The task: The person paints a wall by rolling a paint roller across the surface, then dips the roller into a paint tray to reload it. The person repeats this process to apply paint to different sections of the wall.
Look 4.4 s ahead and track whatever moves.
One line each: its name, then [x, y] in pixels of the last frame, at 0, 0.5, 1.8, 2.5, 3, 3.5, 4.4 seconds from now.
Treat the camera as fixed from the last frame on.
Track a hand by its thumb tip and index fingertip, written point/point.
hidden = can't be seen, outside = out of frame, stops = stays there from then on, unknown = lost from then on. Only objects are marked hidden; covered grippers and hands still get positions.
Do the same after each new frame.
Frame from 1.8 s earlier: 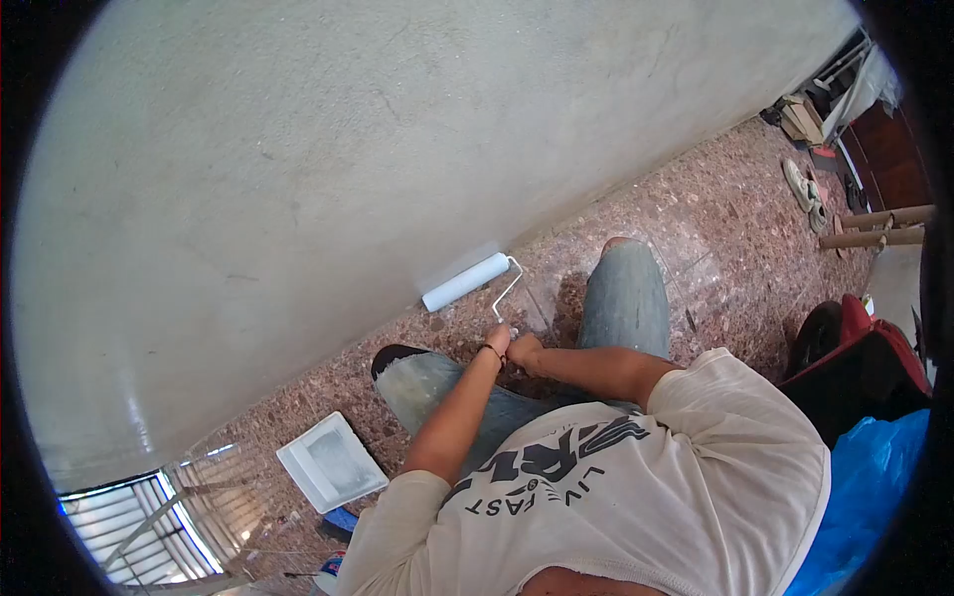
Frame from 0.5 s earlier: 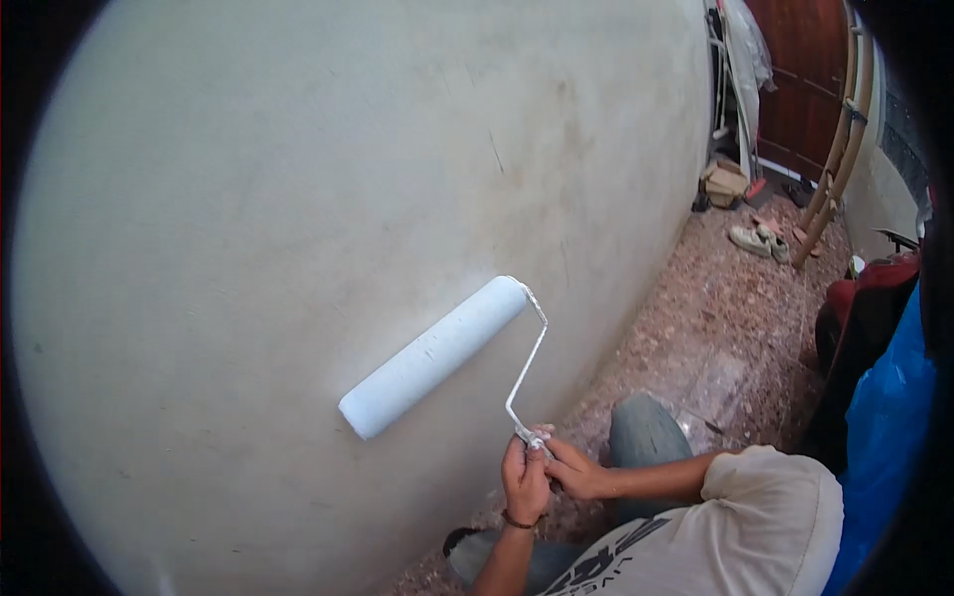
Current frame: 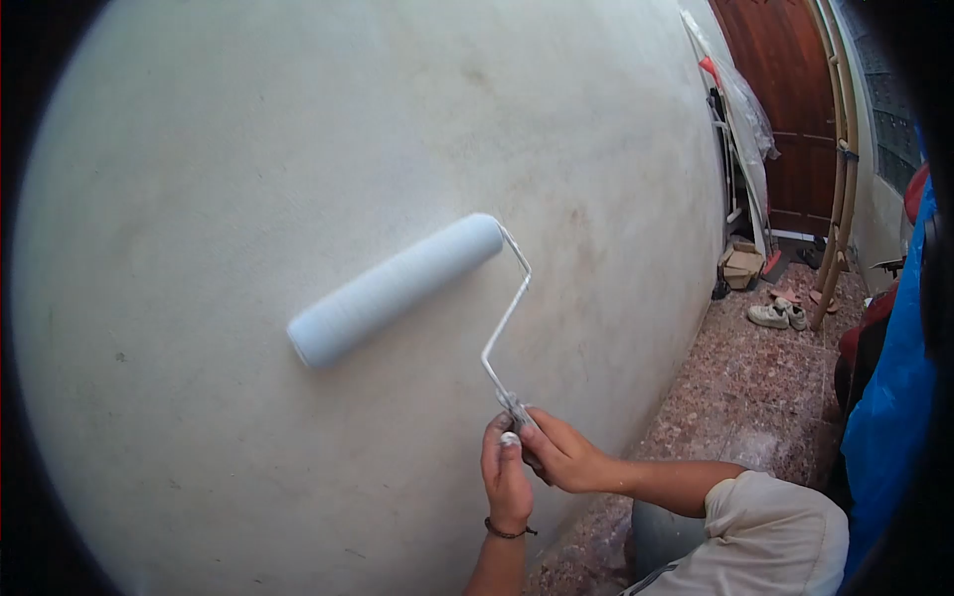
paint roller with pale blue sleeve: [398, 289] [287, 35] [380, 238] [489, 445] [535, 514] [556, 534] [562, 536]
left hand: [513, 438]/[519, 416] [509, 440]/[520, 407] [507, 427]/[519, 399] [577, 504]/[587, 499] [602, 548]/[611, 546] [602, 552]/[612, 555] [602, 552]/[606, 554]
right hand: [527, 427]/[523, 439] [406, 171]/[413, 212] [514, 371]/[521, 401] [579, 517]/[574, 513] [607, 556]/[609, 555] [607, 562]/[615, 564] [600, 557]/[612, 565]

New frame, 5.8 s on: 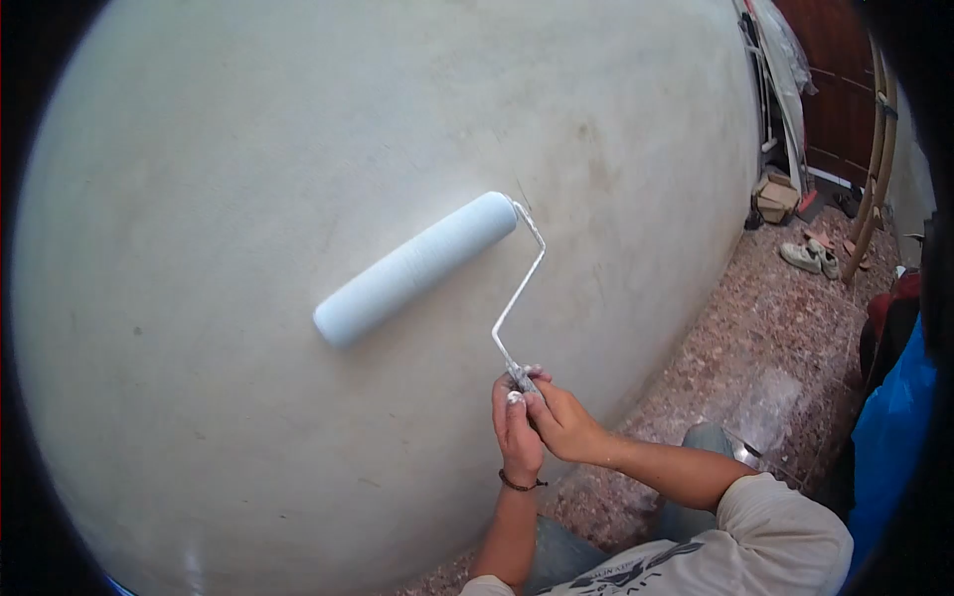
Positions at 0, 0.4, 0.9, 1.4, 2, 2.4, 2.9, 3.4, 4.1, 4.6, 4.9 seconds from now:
paint roller with pale blue sleeve: [417, 267] [295, 50] hidden [263, 75] [460, 299] [535, 393] [573, 441] [592, 461] [595, 461] [595, 465] [587, 455]
left hand: [521, 396]/[536, 378] [506, 394]/[515, 364] [526, 406]/[522, 354] [487, 379]/[500, 337] [576, 387]/[589, 380] [616, 447]/[625, 444] [635, 478]/[643, 477] stops
right hand: [530, 396]/[526, 396] [434, 193]/[452, 238] outside [469, 197]/[490, 251] [583, 402]/[578, 401] [620, 459]/[616, 454] [638, 484]/[642, 487] [630, 481]/[639, 491] [628, 484]/[636, 492] [628, 485]/[637, 492] [636, 484]/[642, 491]

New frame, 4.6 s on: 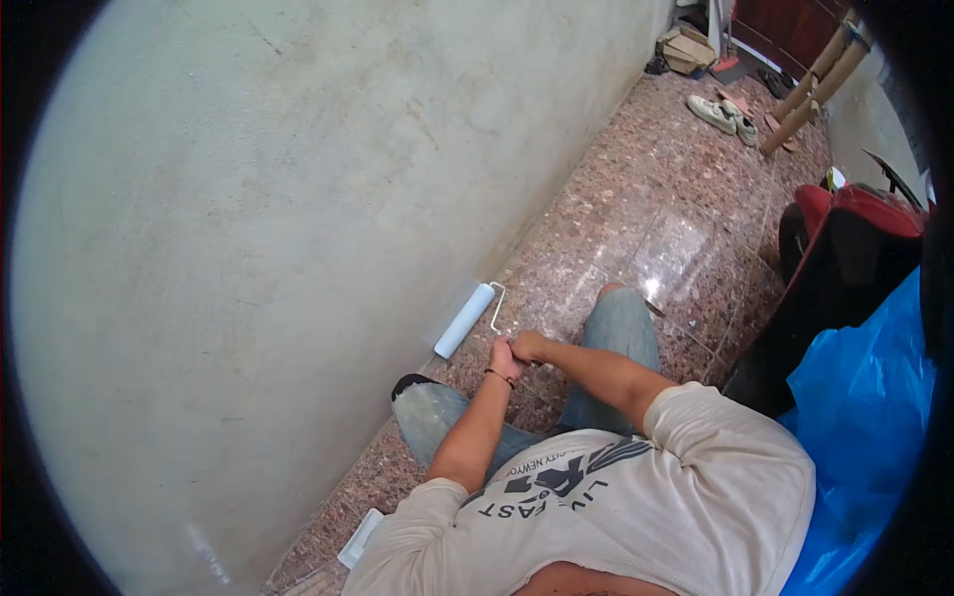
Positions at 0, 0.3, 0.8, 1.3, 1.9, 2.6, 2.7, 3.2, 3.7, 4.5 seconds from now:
paint roller with pale blue sleeve: [464, 320] [449, 310] [400, 271] [249, 185] [382, 264] [135, 98] [92, 76] hidden hidden [271, 140]
left hand: [506, 333]/[526, 332] [511, 337]/[527, 335] [497, 332]/[506, 328] [408, 272]/[421, 250] [483, 330]/[492, 330] [304, 211]/[332, 173] [281, 229]/[307, 184] [229, 294]/[266, 213] [217, 309]/[245, 218] [409, 228]/[437, 205]
right hand: [506, 344]/[519, 352] [512, 345]/[524, 351] [504, 337]/[506, 341] [417, 280]/[421, 275] [489, 336]/[490, 338] [320, 204]/[334, 203] [269, 172]/[299, 192] unknown

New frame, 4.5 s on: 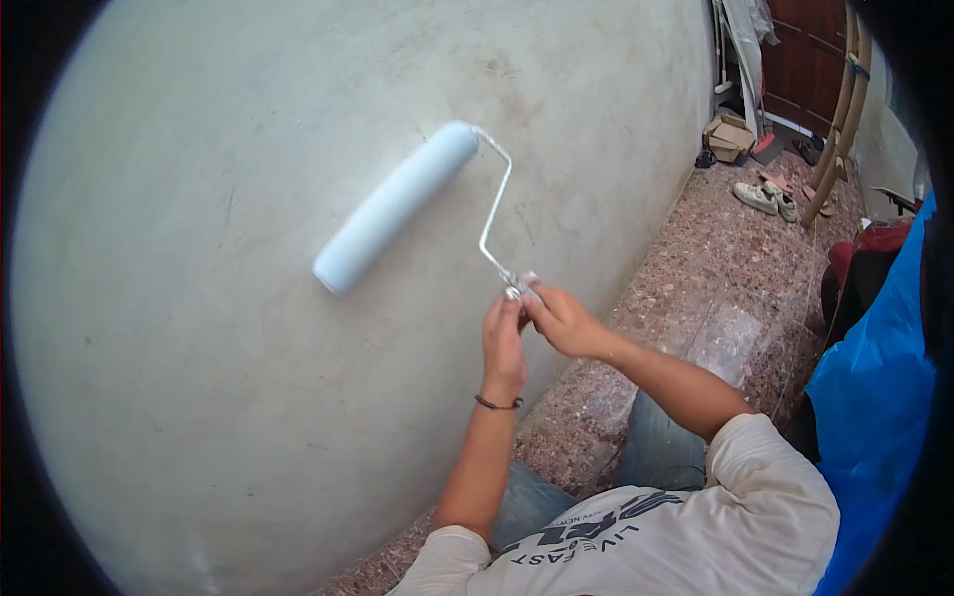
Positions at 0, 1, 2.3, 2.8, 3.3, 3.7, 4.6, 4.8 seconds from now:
paint roller with pale blue sleeve: [395, 206] [519, 371] [523, 369] [473, 290] [370, 115] outside outside [336, 74]
left hand: [506, 295]/[528, 280] [583, 404]/[595, 409] [580, 409]/[593, 410] [555, 374]/[566, 357] [510, 325]/[525, 295] [472, 343]/[491, 310] [482, 341]/[496, 314] [489, 324]/[497, 299]
right hand: [528, 300]/[526, 306] [589, 410]/[597, 416] [585, 414]/[598, 423] [576, 363]/[569, 382] [525, 226]/[535, 264] outside/[403, 41] [406, 45]/[426, 88] [483, 182]/[497, 220]

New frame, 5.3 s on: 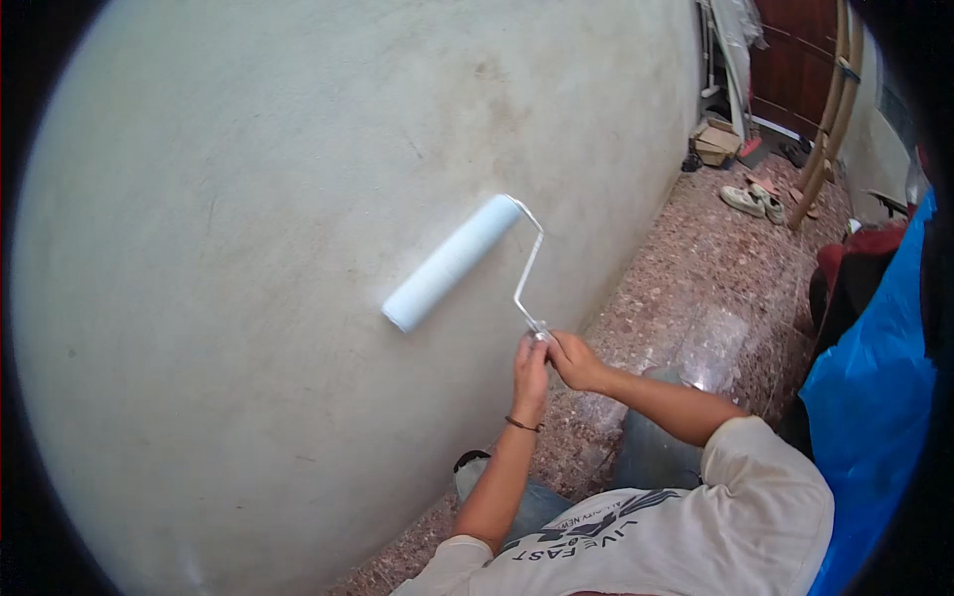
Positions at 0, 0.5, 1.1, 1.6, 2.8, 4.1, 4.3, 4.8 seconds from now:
paint roller with pale blue sleeve: [452, 262] [396, 189] [497, 340] [535, 381] [530, 370] [515, 361] [490, 335] [393, 230]
left hand: [538, 339]/[545, 328] [513, 290]/[532, 281] [576, 385]/[590, 385] [580, 401]/[585, 407] [580, 401]/[592, 399] [577, 399]/[588, 399] [566, 384]/[577, 380] [508, 318]/[523, 307]
right hand: [547, 340]/[543, 347] [527, 297]/[520, 302] [582, 393]/[584, 400] [582, 409]/[593, 418] [587, 406]/[596, 416] [588, 403]/[592, 413] [580, 390]/[579, 396] [523, 323]/[523, 336]

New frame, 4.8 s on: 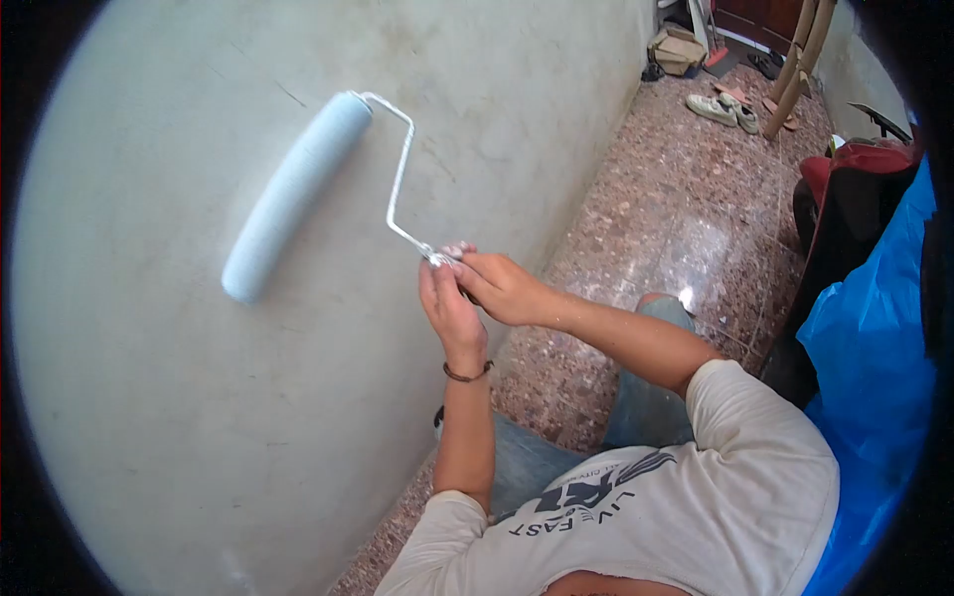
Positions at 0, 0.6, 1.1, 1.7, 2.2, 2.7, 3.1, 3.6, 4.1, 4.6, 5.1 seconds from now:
paint roller with pale blue sleeve: [292, 194] [422, 270] [266, 146] [396, 237] [252, 105] hidden hidden hidden [320, 143] [438, 258] [491, 306]
left hand: [438, 264]/[455, 248] [521, 318]/[532, 313] [419, 219]/[441, 205] [504, 296]/[516, 285] [410, 192]/[438, 175] [283, 149]/[304, 103] [210, 180]/[247, 123] [255, 160]/[264, 120] [461, 228]/[460, 217] [537, 299]/[548, 296] [555, 325]/[565, 330]
right hand: [456, 267]/[461, 281] [530, 322]/[528, 324] [433, 226]/[437, 239] [515, 299]/[512, 301] [420, 187]/[435, 230] outside unknown

